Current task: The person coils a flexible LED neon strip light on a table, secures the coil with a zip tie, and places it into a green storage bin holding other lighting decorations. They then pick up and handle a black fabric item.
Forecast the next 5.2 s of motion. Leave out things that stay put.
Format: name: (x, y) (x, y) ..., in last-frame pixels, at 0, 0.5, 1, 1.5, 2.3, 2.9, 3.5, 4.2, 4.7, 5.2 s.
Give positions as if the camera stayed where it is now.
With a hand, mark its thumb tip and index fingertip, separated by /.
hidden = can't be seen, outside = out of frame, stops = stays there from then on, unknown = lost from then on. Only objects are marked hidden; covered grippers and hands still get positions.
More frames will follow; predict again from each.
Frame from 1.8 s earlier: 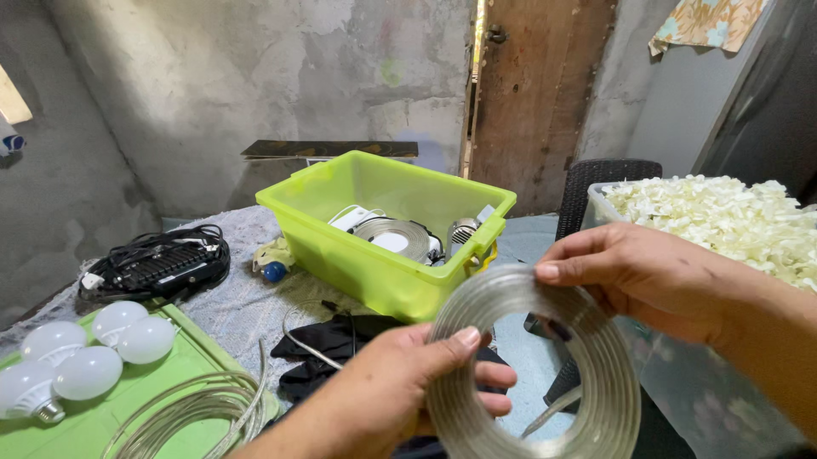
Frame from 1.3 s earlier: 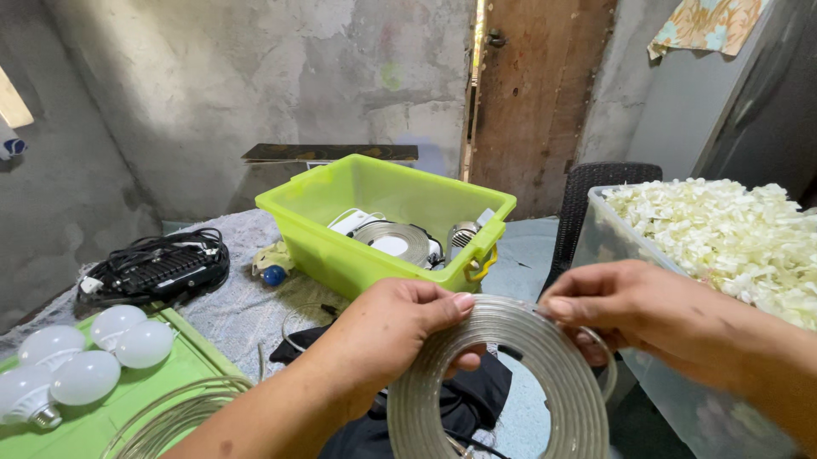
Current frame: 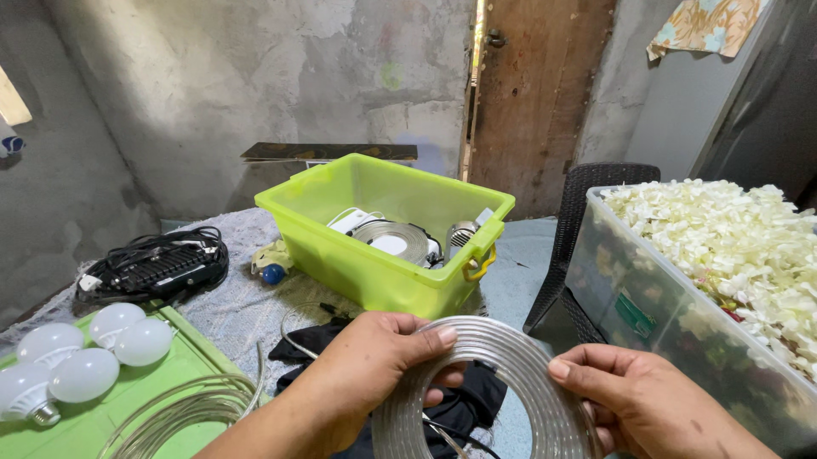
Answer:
clear LED strip light wound in a flat coil: (485, 340) (484, 340) (481, 350) (476, 358) (512, 310) (479, 324) (456, 315) (455, 330) (473, 307) (529, 324)
left hand: (447, 333)/(460, 353) (419, 309)/(448, 344) (453, 349)/(464, 349) (458, 377)/(463, 369) (479, 324)/(478, 326) (439, 301)/(458, 329) (414, 294)/(436, 326) (404, 301)/(426, 341) (397, 291)/(426, 311) (501, 273)/(509, 314)
right hand: (558, 368)/(551, 382) (558, 365)/(558, 381) (521, 351)/(524, 379) (507, 396)/(496, 392) (546, 324)/(539, 328) (556, 324)/(547, 333) (552, 298)/(546, 321) (539, 337)/(538, 352) (526, 323)/(527, 334) (502, 291)/(504, 296)

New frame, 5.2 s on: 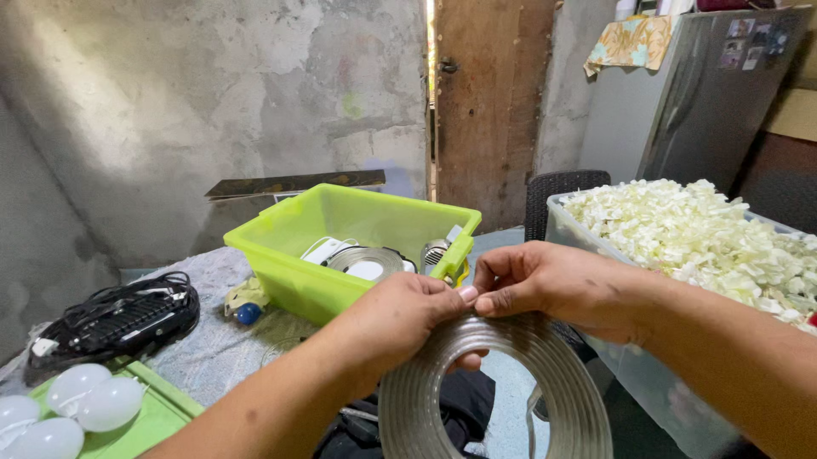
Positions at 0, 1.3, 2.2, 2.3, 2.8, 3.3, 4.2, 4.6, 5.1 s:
clear LED strip light wound in a flat coil: (500, 334) (342, 353) (340, 356) (340, 354) (389, 320) (395, 347) (413, 338) (416, 345) (419, 350)
left hand: (470, 289)/(482, 327) (269, 338)/(296, 365) (261, 338)/(286, 370) (251, 345)/(280, 375) (336, 327)/(366, 347) (385, 311)/(390, 336) (370, 314)/(376, 342) (375, 321)/(385, 355) (372, 319)/(379, 358)
right hand: (472, 306)/(475, 310) (447, 336)/(434, 327) (441, 357)/(430, 361) (439, 359)/(423, 358) (410, 325)/(402, 329) (410, 347)/(396, 349) (492, 299)/(493, 318) (492, 333)/(492, 348) (481, 335)/(469, 351)

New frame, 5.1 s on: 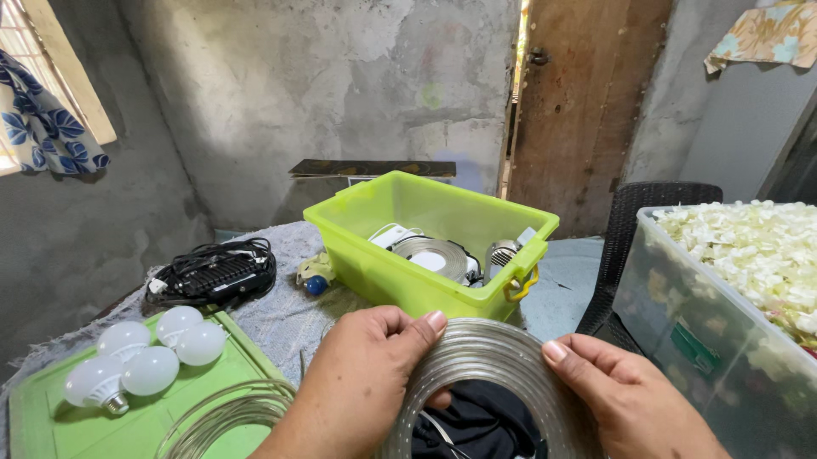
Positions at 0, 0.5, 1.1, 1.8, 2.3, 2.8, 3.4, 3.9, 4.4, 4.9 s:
clear LED strip light wound in a flat coil: (485, 351) (480, 367) (502, 337) (570, 326) (543, 329) (510, 320) (480, 324) (506, 351) (469, 358) (418, 354)
left hand: (445, 312)/(445, 352) (435, 330)/(439, 365) (430, 306)/(443, 345) (545, 289)/(561, 347) (522, 284)/(532, 317) (475, 278)/(494, 312) (415, 294)/(440, 325) (465, 300)/(483, 339) (423, 329)/(430, 354) (365, 321)/(370, 351)
right hand: (553, 347)/(536, 362) (547, 362)/(529, 380) (582, 373)/(570, 387) (584, 309)/(583, 338) (625, 316)/(623, 326) (613, 346)/(604, 358) (574, 364)/(556, 374) (500, 312)/(493, 338) (576, 399)/(586, 413) (634, 412)/(644, 419)

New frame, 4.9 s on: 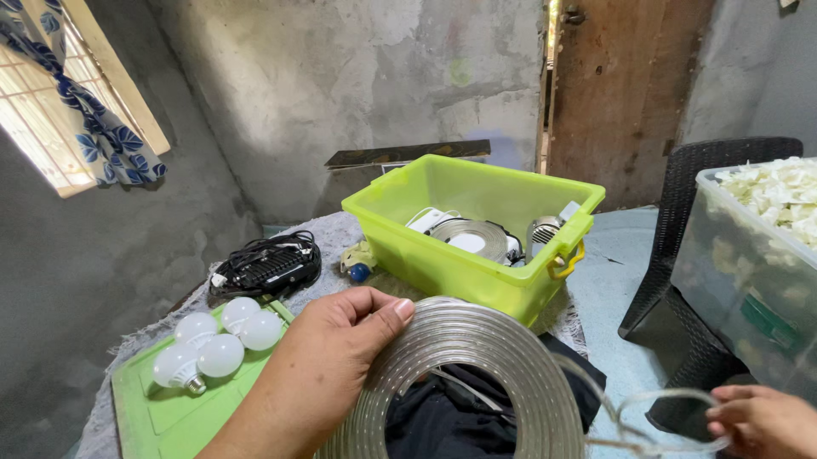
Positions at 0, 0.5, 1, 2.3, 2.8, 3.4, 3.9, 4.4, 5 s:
clear LED strip light wound in a flat coil: (462, 334) (453, 330) (438, 330) (458, 312) (470, 309) (472, 317) (528, 260) (539, 304) (498, 299)
left hand: (408, 302)/(414, 331) (387, 311)/(399, 332) (377, 311)/(389, 332) (401, 288)/(417, 308) (412, 286)/(425, 310) (408, 295)/(418, 315) (439, 292)/(453, 298) (524, 251)/(530, 285) (449, 268)/(469, 294)
right hand: (697, 389)/(710, 396) (725, 360)/(716, 371) (545, 357)/(526, 353) (619, 324)/(619, 302) (612, 353)/(607, 363) (599, 371)/(582, 382) (595, 259)/(578, 278) (557, 258)/(541, 280) (630, 291)/(629, 318)

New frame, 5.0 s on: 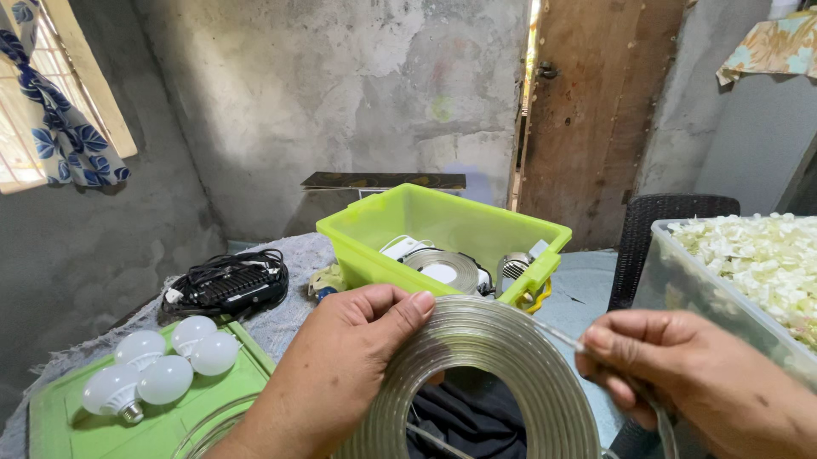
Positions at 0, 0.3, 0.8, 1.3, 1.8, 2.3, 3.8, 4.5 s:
clear LED strip light wound in a flat coil: (472, 334) (469, 342) (469, 349) (462, 354) (533, 298) (558, 358) (424, 353) (548, 352)
left hand: (427, 300)/(445, 328) (419, 310)/(437, 337) (414, 322)/(434, 351) (396, 326)/(415, 353) (452, 300)/(488, 332) (529, 312)/(524, 335) (371, 332)/(391, 373) (521, 317)/(538, 360)
right hand: (597, 332)/(595, 359) (578, 360)/(568, 384) (610, 382)/(609, 371) (579, 393)/(571, 394) (559, 278)/(550, 301) (523, 320)/(518, 340) (559, 420)/(555, 428) outside

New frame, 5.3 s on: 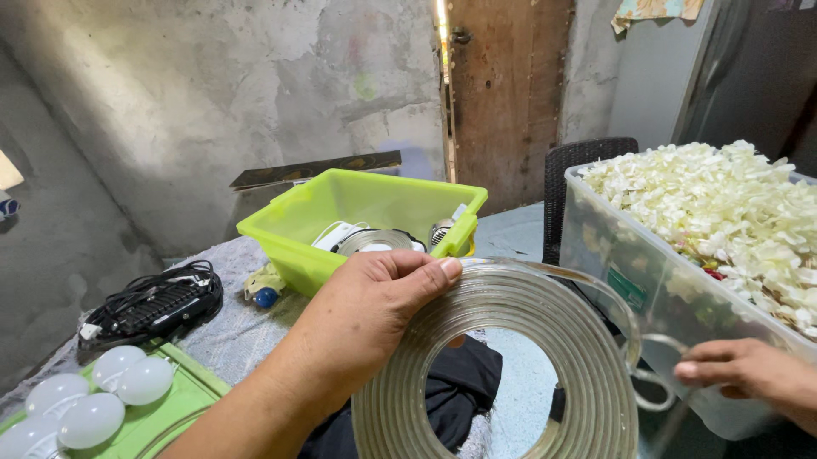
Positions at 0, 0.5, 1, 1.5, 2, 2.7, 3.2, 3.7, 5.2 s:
clear LED strip light wound in a flat coil: (493, 298) (517, 302) (512, 303) (508, 301) (504, 298) (481, 295) (469, 295) (482, 266) (464, 285)
left hand: (455, 262)/(472, 293) (482, 265)/(497, 297) (475, 266)/(494, 299) (469, 264)/(487, 298) (458, 262)/(479, 296) (430, 267)/(452, 299) (403, 272)/(430, 307) (406, 253)/(440, 293) (420, 255)/(428, 278)
right hand: (682, 365)/(689, 372) (607, 318)/(579, 332) (609, 304)/(600, 316) (627, 300)/(620, 288) (640, 238)/(617, 261) (588, 305)/(581, 323) (587, 320)/(581, 326) (562, 276)/(563, 295) (550, 287)/(552, 312)

